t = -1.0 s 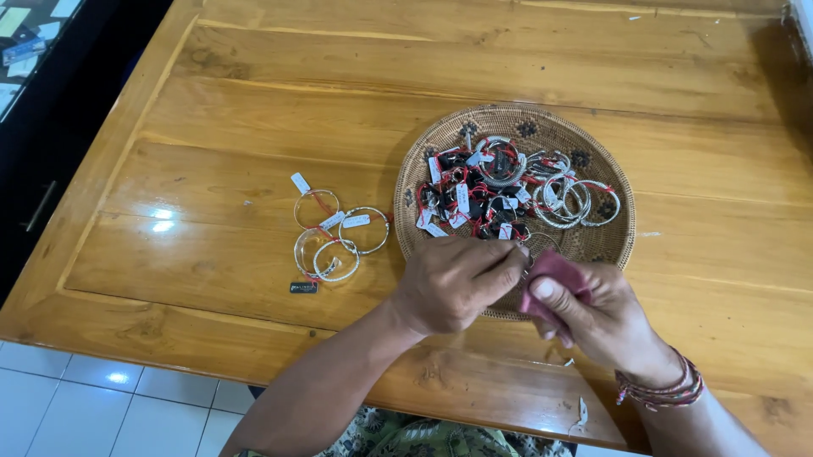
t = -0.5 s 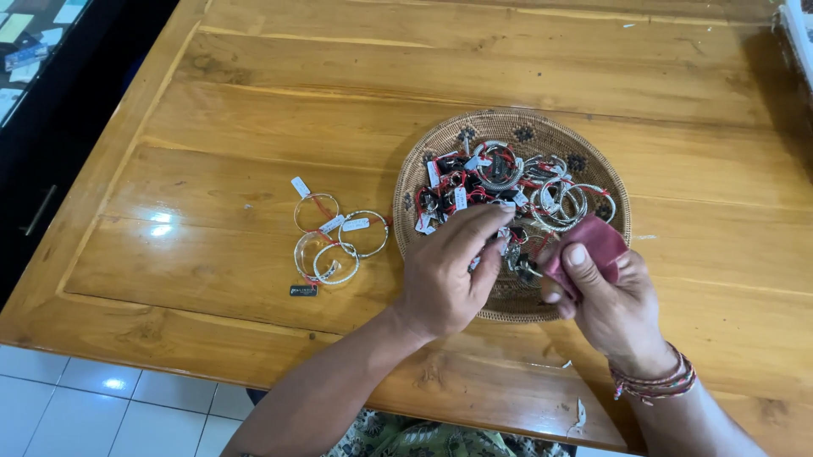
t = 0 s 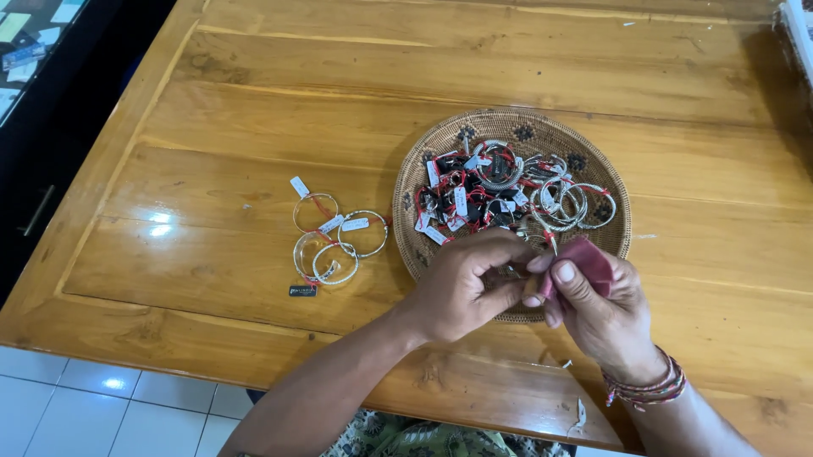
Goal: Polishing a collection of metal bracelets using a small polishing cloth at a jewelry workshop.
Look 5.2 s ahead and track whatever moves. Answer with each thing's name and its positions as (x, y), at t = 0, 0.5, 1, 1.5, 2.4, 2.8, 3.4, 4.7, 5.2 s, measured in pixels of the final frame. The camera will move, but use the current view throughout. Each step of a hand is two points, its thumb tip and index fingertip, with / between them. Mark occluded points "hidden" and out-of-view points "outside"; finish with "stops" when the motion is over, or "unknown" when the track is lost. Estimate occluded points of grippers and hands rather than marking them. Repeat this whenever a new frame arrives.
pink polishing cloth: (582, 265) (597, 252) (584, 258) (578, 261) (544, 269) (542, 265) (528, 275) (503, 284) (516, 289)
thin silver bracelet with tag: (536, 250) (539, 248) (532, 250) (525, 263) (508, 274) (506, 273) (498, 266) (494, 260) (496, 273)
left hand: (529, 284)/(541, 265) (521, 283)/(531, 284) (512, 275)/(537, 274) (503, 247)/(480, 187) (508, 241)/(519, 255) (498, 236)/(511, 252) (485, 228)/(501, 244) (476, 217)/(492, 234) (501, 235)/(512, 252)
right hand: (555, 263)/(534, 266) (579, 254)/(563, 269) (564, 261)/(544, 277) (549, 258)/(536, 277) (534, 259)/(525, 283) (533, 264)/(521, 294) (520, 271)/(510, 296) (515, 280)/(513, 259) (521, 284)/(509, 290)

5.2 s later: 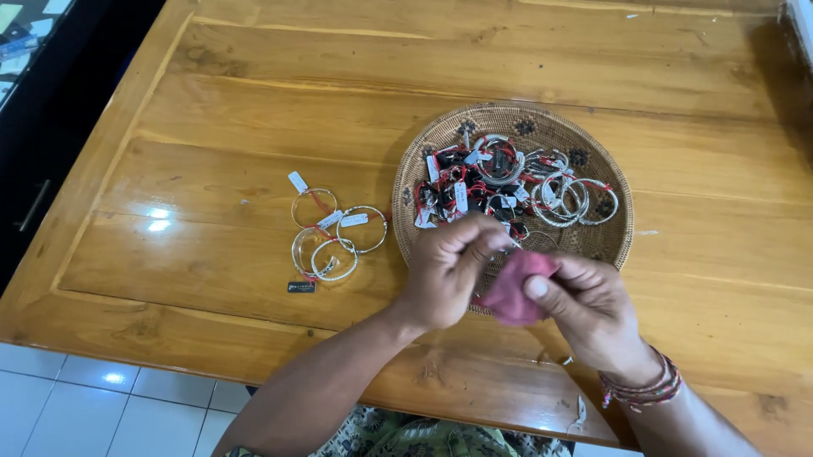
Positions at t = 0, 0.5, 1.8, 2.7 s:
pink polishing cloth: (518, 286) (533, 293) (517, 287) (507, 301)
thin silver bracelet with tag: (498, 269) (502, 285) (513, 255) (505, 268)
left hand: (504, 230)/(515, 248) (520, 254)/(525, 266) (508, 246)/(525, 221) (511, 244)/(522, 239)
right hand: (523, 281)/(512, 287) (534, 287)/(516, 293) (530, 291)/(516, 273) (514, 308)/(505, 301)

